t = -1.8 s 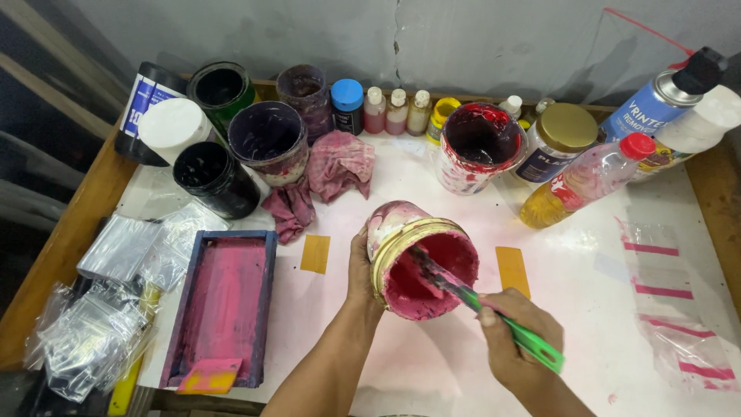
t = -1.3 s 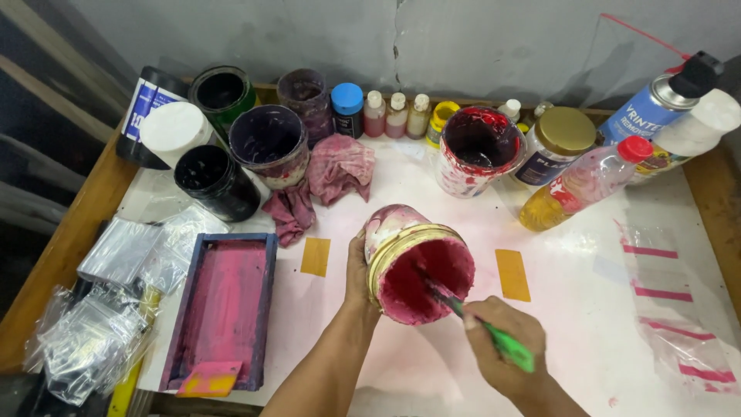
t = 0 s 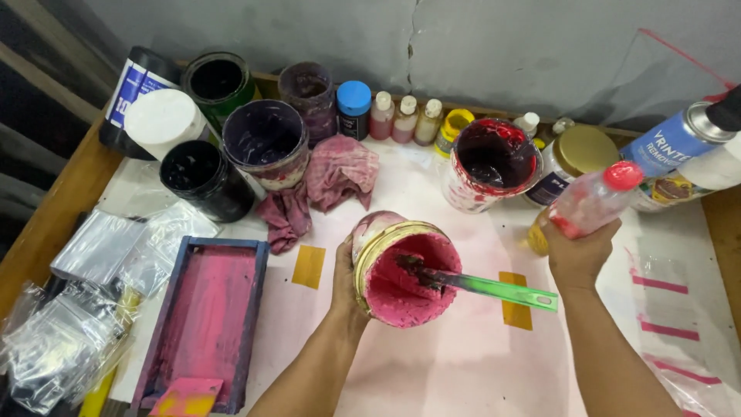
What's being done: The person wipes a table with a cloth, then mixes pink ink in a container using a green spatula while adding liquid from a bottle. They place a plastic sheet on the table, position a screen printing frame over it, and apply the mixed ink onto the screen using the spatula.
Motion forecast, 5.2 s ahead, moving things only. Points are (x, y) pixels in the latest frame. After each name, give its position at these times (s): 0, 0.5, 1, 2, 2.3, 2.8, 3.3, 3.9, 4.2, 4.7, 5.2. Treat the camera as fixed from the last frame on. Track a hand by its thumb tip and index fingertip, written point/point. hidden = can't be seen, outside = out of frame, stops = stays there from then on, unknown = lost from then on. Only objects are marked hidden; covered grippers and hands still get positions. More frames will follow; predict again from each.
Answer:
tub of pink ink: (405, 270) (414, 272) (415, 273) (416, 275) (415, 276) (420, 275) (421, 271) (425, 286) stops
green-handled spatula: (477, 285) (477, 285) (477, 285) (477, 285) (477, 285) (477, 285) (477, 285) (470, 341) (482, 348) (490, 339) (484, 349)
red-capped plastic bottle of yellow liquid: (585, 207) (593, 249) (581, 253) (571, 255) (571, 259) (619, 219) stops
left hand: (356, 238)/(368, 241) (363, 238)/(382, 240) (370, 237)/(392, 230) (367, 238)/(384, 235) (374, 243)/(380, 246) (375, 235)/(385, 225) (366, 234)/(382, 236) (374, 246)/(393, 248) (371, 243)/(387, 252) (371, 246)/(385, 252) (372, 244)/(393, 250)
right hand: (546, 219)/(593, 215) (559, 236)/(578, 214) (563, 213)/(537, 219) (552, 229)/(531, 222) (562, 249)/(562, 224) (563, 231)/(619, 211) (537, 328)/(577, 285) (461, 334)/(458, 324) (471, 343)/(465, 331) (481, 332)/(474, 318) (479, 346)/(470, 331)

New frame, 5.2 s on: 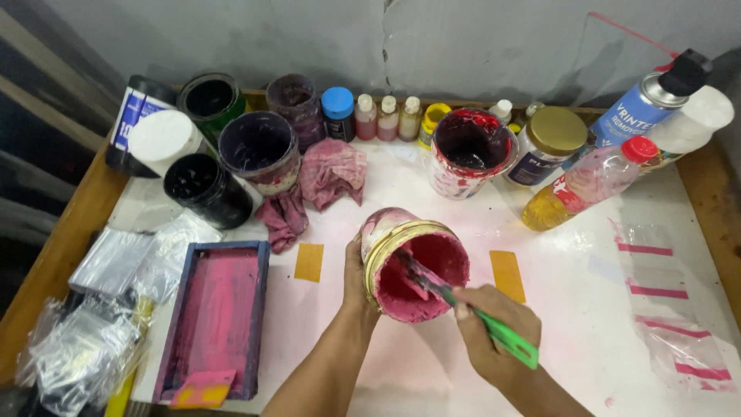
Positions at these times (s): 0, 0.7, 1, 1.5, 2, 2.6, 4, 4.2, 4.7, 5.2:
green-handled spatula: (467, 306) (477, 303) (451, 323) (466, 309) (485, 310) (457, 313) (449, 312) (450, 306) (465, 310) (471, 300)
right hand: (464, 307)/(456, 294) (468, 305)/(462, 292) (441, 324)/(434, 315) (458, 316)/(447, 301) (479, 320)/(469, 306) (447, 312)/(437, 302) (445, 314)/(438, 303) (445, 306)/(438, 295) (461, 312)/(452, 299) (467, 297)/(460, 288)

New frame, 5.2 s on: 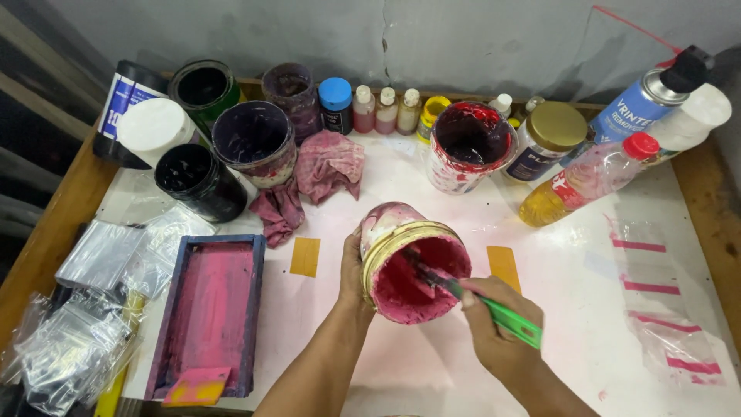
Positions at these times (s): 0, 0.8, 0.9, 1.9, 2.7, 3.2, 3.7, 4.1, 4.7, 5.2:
tub of pink ink: (415, 263) (412, 267) (414, 264) (414, 266) (409, 265) (414, 267) (415, 267) (398, 259) (404, 263) (407, 263)
green-handled spatula: (472, 298) (457, 310) (482, 305) (457, 332) (450, 315) (456, 310) (441, 315) (466, 318) (468, 317) (471, 309)
left hand: (364, 226)/(380, 233) (363, 226)/(387, 230) (362, 229)/(384, 234) (364, 228)/(378, 229) (376, 223)/(397, 220) (371, 230)/(381, 239) (368, 230)/(380, 240) (361, 229)/(370, 239) stops
right hand: (468, 295)/(461, 285) (452, 310)/(445, 294) (474, 310)/(465, 293) (446, 344)/(438, 328) (442, 324)/(435, 310) (447, 311)/(442, 295) (422, 325)/(424, 305) (466, 324)/(460, 307) (462, 321)/(449, 309) (462, 305)/(458, 294)

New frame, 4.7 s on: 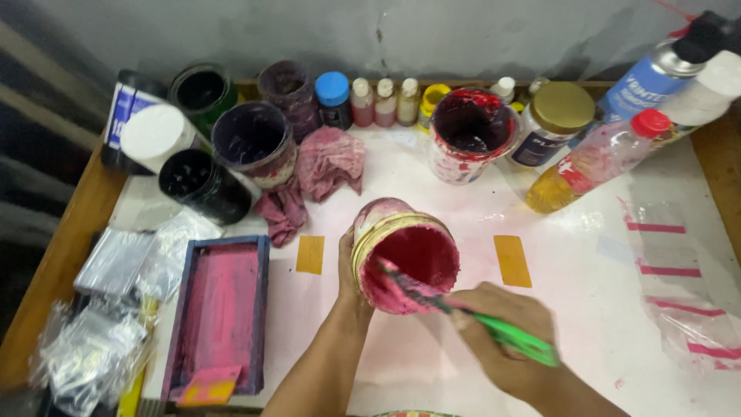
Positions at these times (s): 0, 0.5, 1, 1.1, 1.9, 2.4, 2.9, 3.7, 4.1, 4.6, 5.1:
tub of pink ink: (404, 257) (408, 257) (410, 257) (411, 259) (413, 260) (416, 259) (416, 258) (417, 258) (418, 261) stops
green-handled spatula: (463, 310) (468, 302) (461, 303) (458, 300) (470, 298) (467, 298) (483, 293) (486, 288) (471, 301) (475, 300) (459, 313)
left hand: (358, 228)/(374, 238) (355, 226)/(371, 237) (357, 227)/(374, 232) (359, 223)/(375, 228) (362, 229)/(377, 231) (364, 227)/(383, 226) (364, 229)/(379, 235) (364, 228)/(384, 232) (366, 227)/(389, 230) (367, 229)/(382, 234) (370, 226)/(384, 234)
right hand: (457, 315)/(444, 303) (459, 299)/(454, 287) (460, 305)/(450, 295) (452, 300)/(445, 288) (464, 297)/(458, 285) (459, 299)/(454, 284) (472, 288)/(468, 278) (475, 285)/(469, 277) (466, 296)/(459, 292) (469, 294)/(460, 290) (448, 312)/(440, 300)

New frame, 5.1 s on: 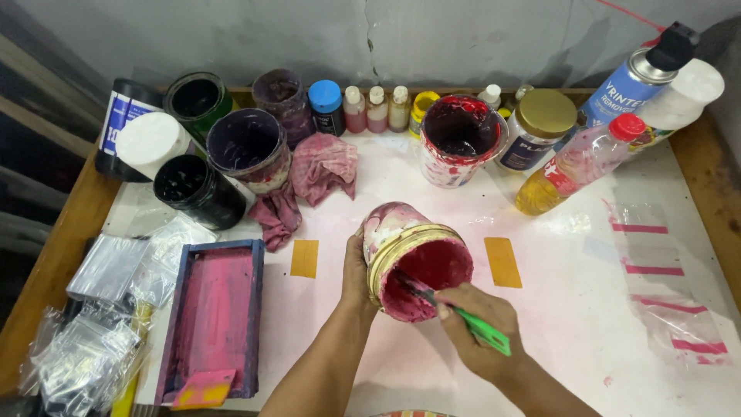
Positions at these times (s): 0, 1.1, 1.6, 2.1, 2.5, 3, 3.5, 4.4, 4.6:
green-handled spatula: (452, 310) (514, 288) (518, 296) (516, 297) (510, 298) (486, 299) (476, 296) (456, 300) (459, 287)
right hand: (441, 310)/(433, 298) (530, 284)/(519, 281) (528, 296)/(518, 286) (524, 297)/(513, 288) (518, 299)/(508, 287) (480, 297)/(475, 290) (472, 294)/(465, 289) (450, 299)/(444, 295) (458, 285)/(452, 279)

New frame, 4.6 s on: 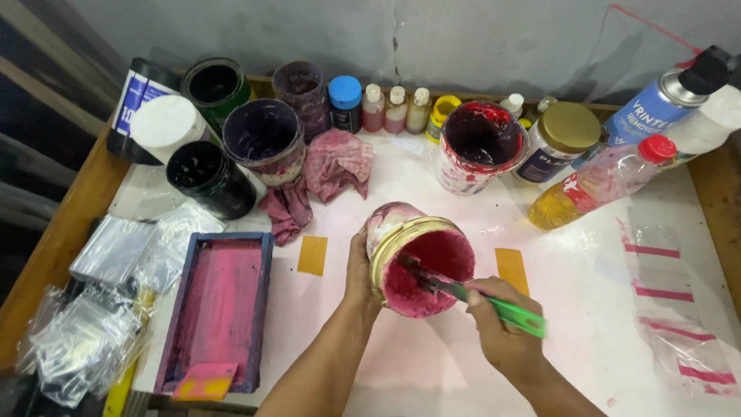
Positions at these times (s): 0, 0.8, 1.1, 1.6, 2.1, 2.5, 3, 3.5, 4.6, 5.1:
tub of pink ink: (420, 259) (404, 208) (399, 197) (395, 184) stops
green-handled spatula: (472, 297) (448, 160) stops
clear plastic sheet: hidden hidden hidden hidden hidden hidden (105, 325) (46, 302) (385, 287) (409, 310)
left hand: (365, 228)/(387, 229) (345, 197)/(357, 200) (360, 198)/(365, 204) (339, 222)/(338, 210) (224, 317)/(217, 299) (90, 319)/(82, 308) (95, 309)/(86, 315) (64, 300)/(71, 305) (391, 309)/(385, 299) (358, 274)/(362, 285)
right hand: (472, 295)/(466, 288) (400, 254)/(400, 211) (376, 237)/(396, 189) (398, 232)/(406, 204) (366, 279)/(362, 275) (229, 292)/(215, 273) (142, 289)/(130, 277) (124, 304)/(70, 273) (412, 307)/(423, 306) (470, 321)/(466, 317)

